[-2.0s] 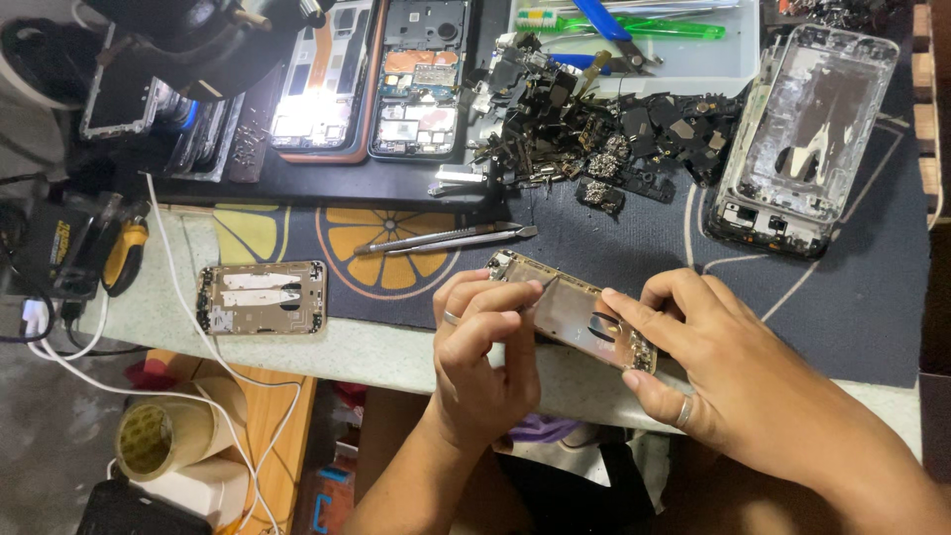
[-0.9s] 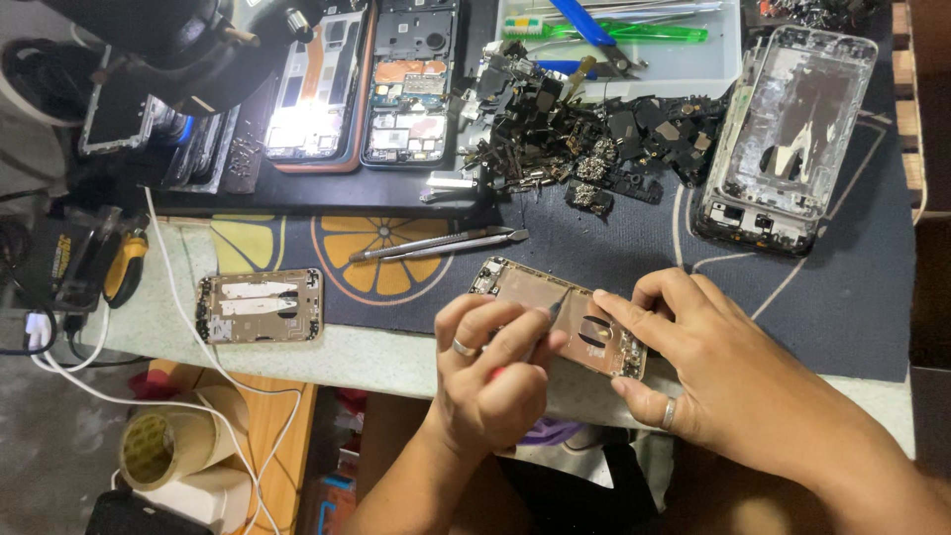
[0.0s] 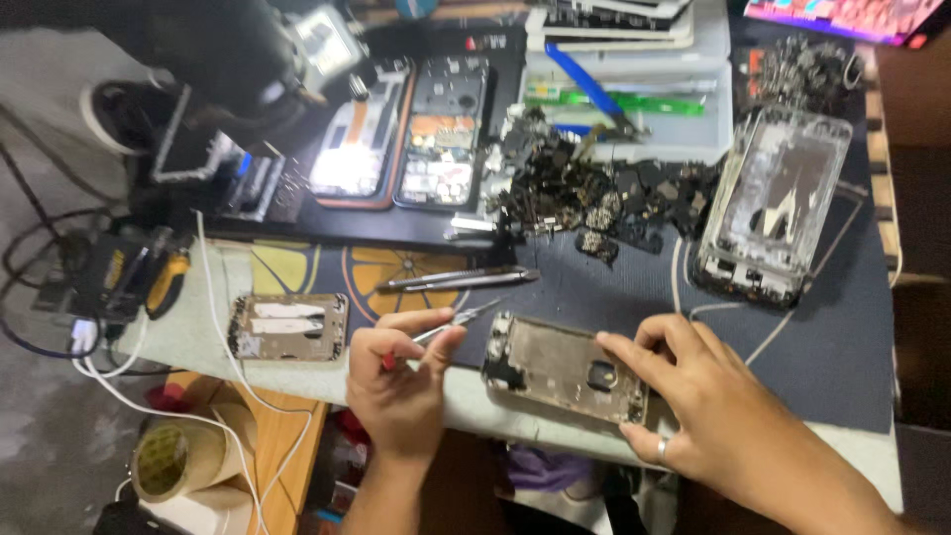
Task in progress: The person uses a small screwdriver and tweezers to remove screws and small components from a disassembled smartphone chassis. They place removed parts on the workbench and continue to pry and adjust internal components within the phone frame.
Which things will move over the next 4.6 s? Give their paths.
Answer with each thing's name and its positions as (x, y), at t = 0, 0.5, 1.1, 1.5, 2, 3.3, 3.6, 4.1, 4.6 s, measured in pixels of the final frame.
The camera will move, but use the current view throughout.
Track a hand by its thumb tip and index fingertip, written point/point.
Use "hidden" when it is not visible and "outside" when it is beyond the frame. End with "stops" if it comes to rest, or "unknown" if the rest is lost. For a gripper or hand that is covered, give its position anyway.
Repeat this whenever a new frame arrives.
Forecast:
gold phone chassis with bare interior: (565, 372) (566, 378) (578, 386) (576, 384) (564, 376) (564, 363) stops
small red-capped screwdriver: (438, 330) (472, 301) stops
ribbed metal pry knife: (446, 278) (446, 278) (484, 281) (482, 278) (400, 394) (481, 359) (484, 356) (482, 318) (517, 255)
left hand: (461, 325)/(421, 342) (454, 305)/(457, 298) (461, 287)/(471, 268) (456, 284)/(465, 266) (382, 407)/(378, 346) (527, 357)/(497, 348) (528, 356)/(498, 344) (522, 333)/(497, 321) (541, 298)/(528, 266)
right hand: (629, 432)/(605, 339) (633, 434)/(600, 336) (634, 436)/(602, 338) (634, 434)/(600, 337) (611, 448)/(593, 340) (579, 379)/(581, 338) (579, 379)/(585, 345) stops

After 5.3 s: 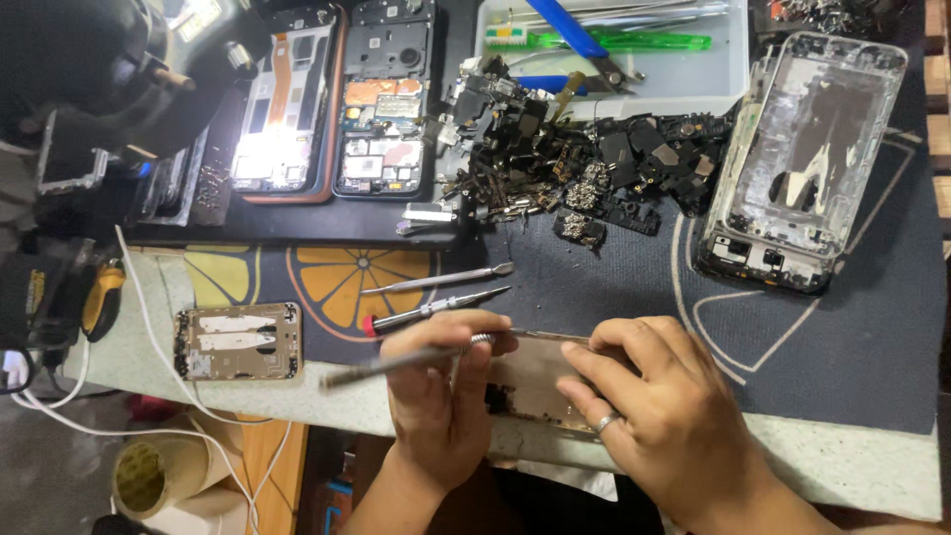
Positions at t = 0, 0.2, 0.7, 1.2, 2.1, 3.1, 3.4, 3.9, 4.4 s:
ribbed metal pry knife: (416, 360) (424, 373) (417, 390) (437, 408) (418, 380) (440, 355) (451, 355) (447, 361) (438, 361)
small thin metal bracket: hidden hidden (541, 351) (549, 359) hidden hidden (443, 185) (434, 179) hidden
left hand: (481, 344)/(462, 322) (487, 361)/(465, 344) (487, 382)/(468, 363) (499, 392)/(482, 380) (481, 364)/(459, 352) (496, 353)/(474, 340) (500, 354)/(480, 343) (497, 356)/(472, 348) (487, 356)/(466, 348)
right hand: (568, 390)/(574, 352) (570, 382)/(579, 349) (562, 377)/(565, 354) (568, 381)/(575, 372) (626, 321)/(634, 301) (542, 246)/(542, 227) (465, 199)/(466, 192) (454, 183)/(457, 176) (467, 200)/(486, 191)

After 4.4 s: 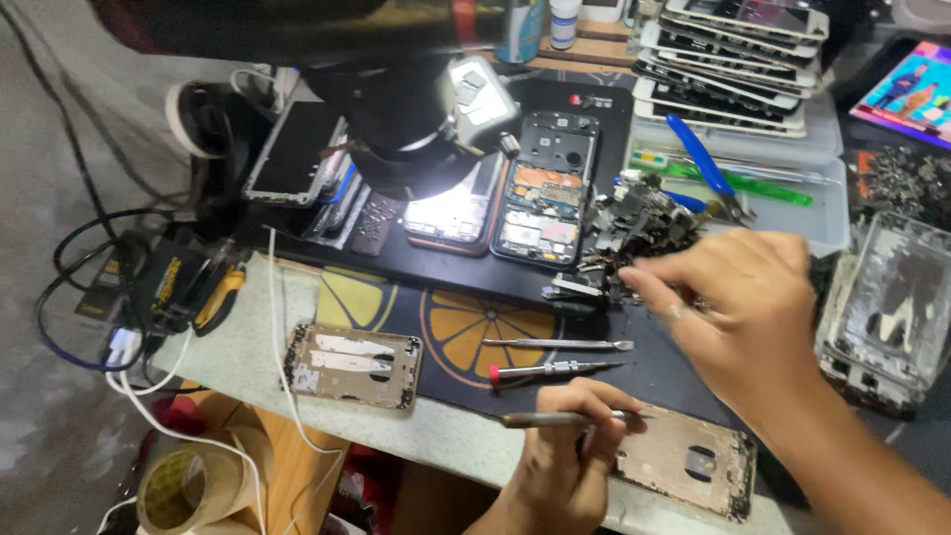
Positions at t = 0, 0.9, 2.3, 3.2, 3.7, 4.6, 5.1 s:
ribbed metal pry knife: (569, 418) (546, 421) (580, 387) (562, 392) (548, 391) (550, 424) (533, 394)
left hand: (614, 420)/(604, 408) (604, 425)/(581, 407) (623, 395)/(606, 378) (616, 409)/(600, 389) (607, 408)/(590, 388) (602, 417)/(585, 407) (590, 402)/(557, 378)
right hand: (633, 286)/(651, 282) (660, 516)/(684, 398) (644, 503)/(649, 407) (672, 451)/(678, 417) (669, 434)/(674, 424) (661, 336)/(682, 336) (710, 533)/(697, 444)

